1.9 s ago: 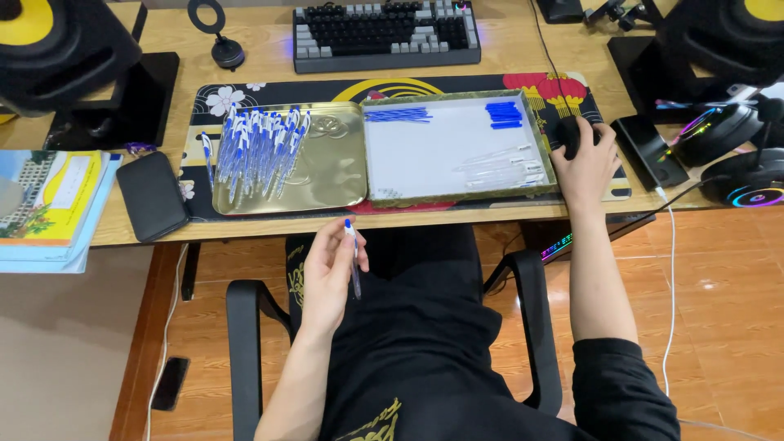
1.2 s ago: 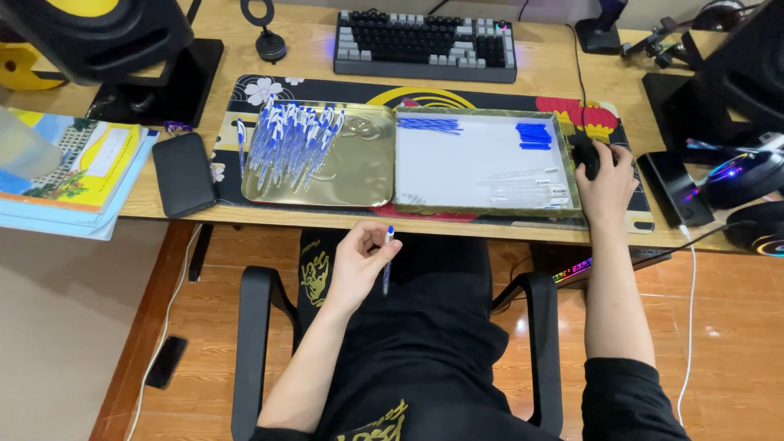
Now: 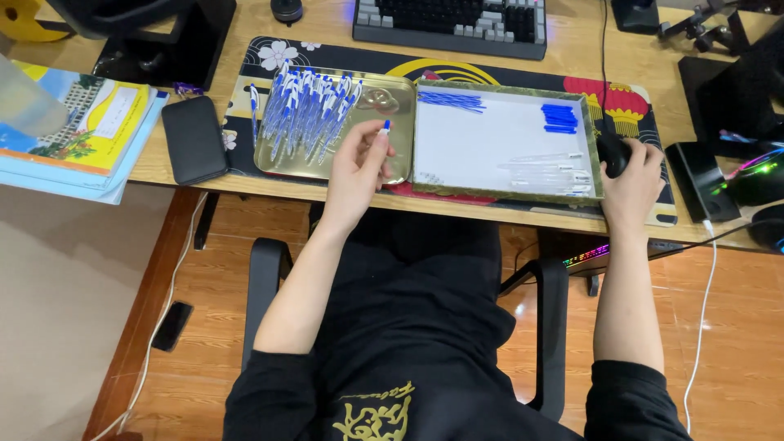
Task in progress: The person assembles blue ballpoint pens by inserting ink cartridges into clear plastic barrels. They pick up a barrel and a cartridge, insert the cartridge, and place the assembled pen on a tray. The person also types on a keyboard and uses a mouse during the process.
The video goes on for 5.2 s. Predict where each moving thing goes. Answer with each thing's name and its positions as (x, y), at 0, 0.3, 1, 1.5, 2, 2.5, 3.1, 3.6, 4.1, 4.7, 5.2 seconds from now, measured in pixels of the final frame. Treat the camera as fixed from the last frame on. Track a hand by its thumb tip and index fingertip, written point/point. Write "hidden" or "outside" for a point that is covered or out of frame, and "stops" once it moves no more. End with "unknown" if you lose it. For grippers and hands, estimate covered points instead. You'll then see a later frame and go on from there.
clear ballpoint pen with white clip: (383, 147) (383, 137) (438, 183) (393, 202) (392, 204) (386, 204) (401, 189) (381, 210) (356, 202) (402, 215) (431, 245)
blue ink cartridge: hidden hidden hidden hidden hidden hidden hidden hidden hidden (438, 174) (475, 219)
left hand: (384, 138)/(392, 126) (381, 133)/(390, 120) (437, 179)/(428, 163) (382, 184)/(384, 178) (378, 182)/(383, 177) (374, 184)/(374, 179) (410, 178)/(404, 167) (387, 197)/(378, 191) (358, 189)/(353, 181) (397, 201)/(395, 188) (434, 229)/(435, 212)
right hand: (605, 165)/(627, 139) (607, 161)/(631, 135) (451, 215)/(442, 201) (541, 92)/(536, 92) (616, 145)/(618, 137) (623, 138)/(632, 127) (398, 168)/(391, 153) (443, 110)/(440, 100) (455, 94)/(455, 96) (437, 166)/(439, 159) (483, 216)/(492, 206)

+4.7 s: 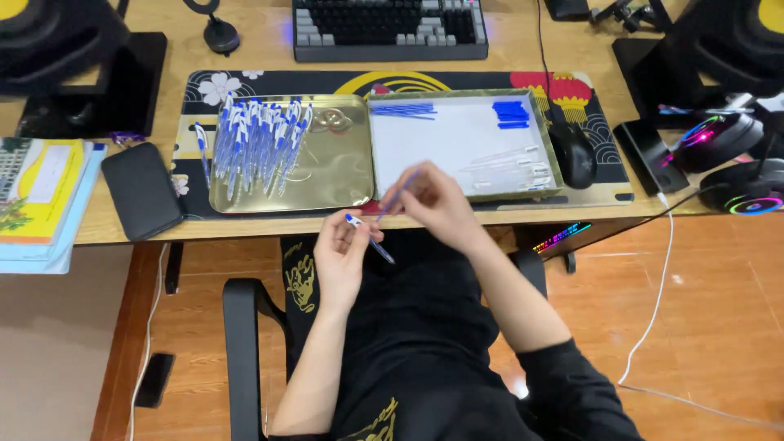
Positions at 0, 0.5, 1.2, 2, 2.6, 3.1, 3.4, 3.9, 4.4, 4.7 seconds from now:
clear ballpoint pen with white clip: (370, 239) (404, 264) (400, 265) (399, 251) (390, 246) (395, 248) (390, 248) (405, 251) (398, 240) (393, 235)
blue ink cartridge: (398, 195) (442, 233) (447, 226) (445, 256) (428, 273) (440, 261) (457, 226) (445, 243) (438, 191) (434, 167)
left hand: (363, 226)/(359, 213) (404, 249)/(403, 231) (405, 251)/(408, 236) (393, 243)/(384, 229) (391, 241)/(386, 228) (403, 250)/(398, 237) (396, 243)/(389, 232) (417, 248)/(415, 237) (403, 239)/(412, 229) (398, 235)/(406, 226)
right hand: (397, 187)/(397, 180) (450, 229)/(457, 218) (447, 228)/(487, 194) (435, 253)/(431, 251) (406, 260)/(399, 256) (415, 252)/(407, 251) (451, 234)/(436, 220) (417, 244)/(412, 240) (512, 97)/(511, 94) (504, 108)/(506, 97)

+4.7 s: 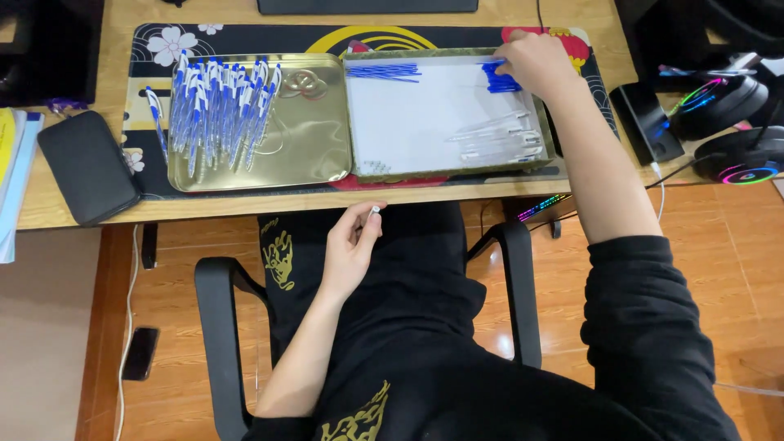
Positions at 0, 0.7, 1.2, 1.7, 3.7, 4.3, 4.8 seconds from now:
black computer mouse: (566, 123) (566, 123) (566, 123) (566, 123) (566, 123) (561, 100) (566, 113)
clear ballpoint pen with white clip: (371, 216) (374, 225) (366, 228) (372, 233) (392, 240) (403, 235) (410, 263)
blue ink cartridge: (416, 139) (410, 89) hidden hidden hidden hidden hidden
left hand: (376, 216)/(385, 205) (384, 223)/(392, 213) (378, 225)/(386, 215) (383, 230)/(391, 220) (404, 239)/(413, 232) (415, 235)/(424, 220) (420, 243)/(424, 235)
right hand: (494, 69)/(496, 56) (430, 90)/(412, 82) (390, 66)/(395, 70) (431, 57)/(427, 73) (609, 93)/(602, 73) (552, 112)/(569, 79) (558, 120)/(568, 97)

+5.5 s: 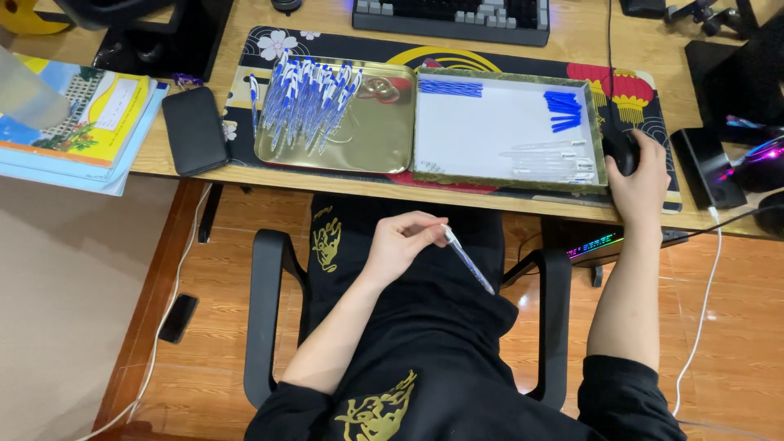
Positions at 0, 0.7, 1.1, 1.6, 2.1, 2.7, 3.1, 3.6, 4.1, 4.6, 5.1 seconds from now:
clear ballpoint pen with white clip: (468, 258) (476, 229) (469, 186) (567, 118) (545, 159) hidden hidden hidden hidden hidden hidden
blue ink cartridge: hidden hidden hidden (445, 203) (441, 199) (444, 199) (436, 197) (433, 193) (405, 176) (443, 47) hidden
left hand: (443, 229)/(447, 225) (426, 212)/(433, 208) (440, 222)/(447, 216) (435, 220)/(442, 214) (433, 216)/(440, 210) (434, 215)/(441, 210) (427, 212)/(434, 207) (425, 208)/(432, 204) (403, 197)/(410, 194) (397, 196)/(414, 182) (401, 193)/(413, 173)
right hand: (612, 158)/(635, 131) (469, 224)/(469, 205) (453, 199)/(454, 193) (540, 134)/(549, 134) (569, 168)/(565, 165) (487, 174)/(477, 159) (471, 149)/(466, 146) (495, 105)/(489, 106) (417, 138)/(414, 143) (452, 68)/(453, 73) (444, 85)/(446, 89)

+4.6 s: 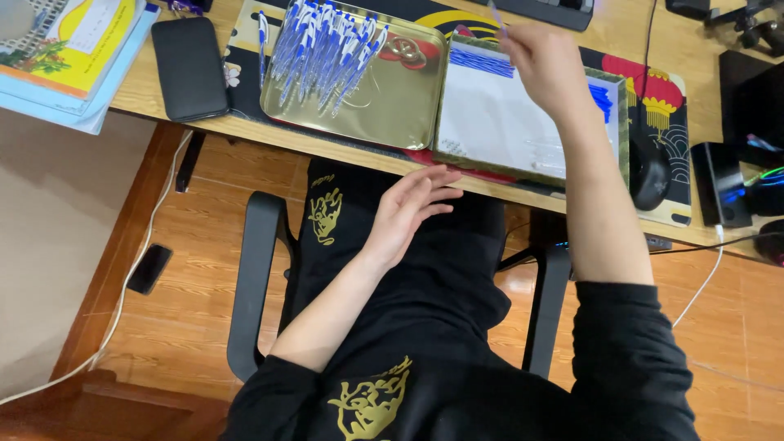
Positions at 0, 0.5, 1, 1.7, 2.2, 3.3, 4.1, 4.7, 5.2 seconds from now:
black computer mouse: (648, 173) (648, 173) (648, 173) (654, 135) (657, 134) (658, 146) stops
clear ballpoint pen with white clip: hidden hidden hidden hidden hidden hidden hidden (372, 46) (390, 59)
left hand: (428, 182)/(446, 168) (432, 178)/(445, 157) (436, 185)/(452, 172) (450, 194)/(468, 186) (452, 198)/(470, 189) (448, 197)/(466, 191) (360, 73)/(356, 59) (344, 71)/(350, 62) (355, 72)/(361, 68)
right hand: (503, 44)/(502, 49) (478, 60)/(480, 65) (636, 93)/(638, 111) (644, 141)/(662, 126) (640, 140)/(662, 119) (644, 149)/(670, 135) (642, 150)/(674, 131) (641, 150)/(669, 133) (642, 151)/(665, 133)

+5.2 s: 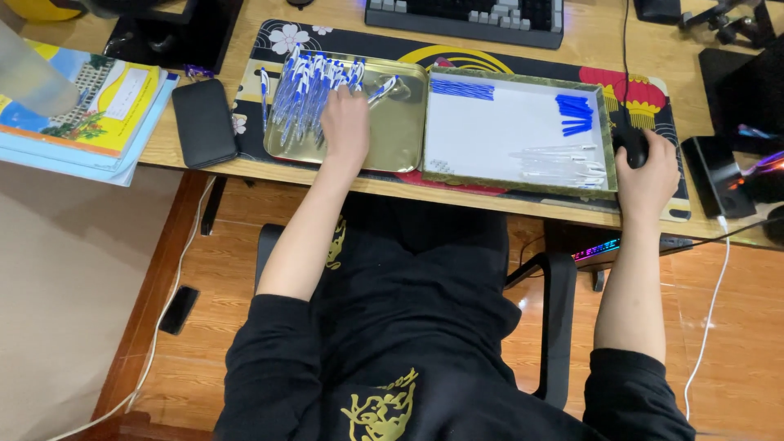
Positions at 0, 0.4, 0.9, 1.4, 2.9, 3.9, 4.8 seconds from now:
black computer mouse: (631, 145) (631, 145) (624, 146) (620, 150) (637, 167) stops
clear ballpoint pen with white clip: (377, 94) (370, 91) (372, 152) (393, 162) (418, 197) (442, 227) (437, 215)
blue ink cartridge: hidden hidden hidden hidden hidden (495, 218) (476, 245)
left hand: (348, 109)/(353, 105) (348, 126)/(351, 104) (383, 186)/(365, 155) (396, 193)/(393, 168) (420, 207)/(426, 192) (446, 230)/(447, 214) (441, 216)/(440, 203)
right hand: (625, 150)/(644, 130) (625, 150)/(647, 130) (622, 152)/(646, 132) (618, 151)/(640, 138) (475, 98)/(477, 90) (473, 225)/(477, 219) (454, 228)/(453, 228)

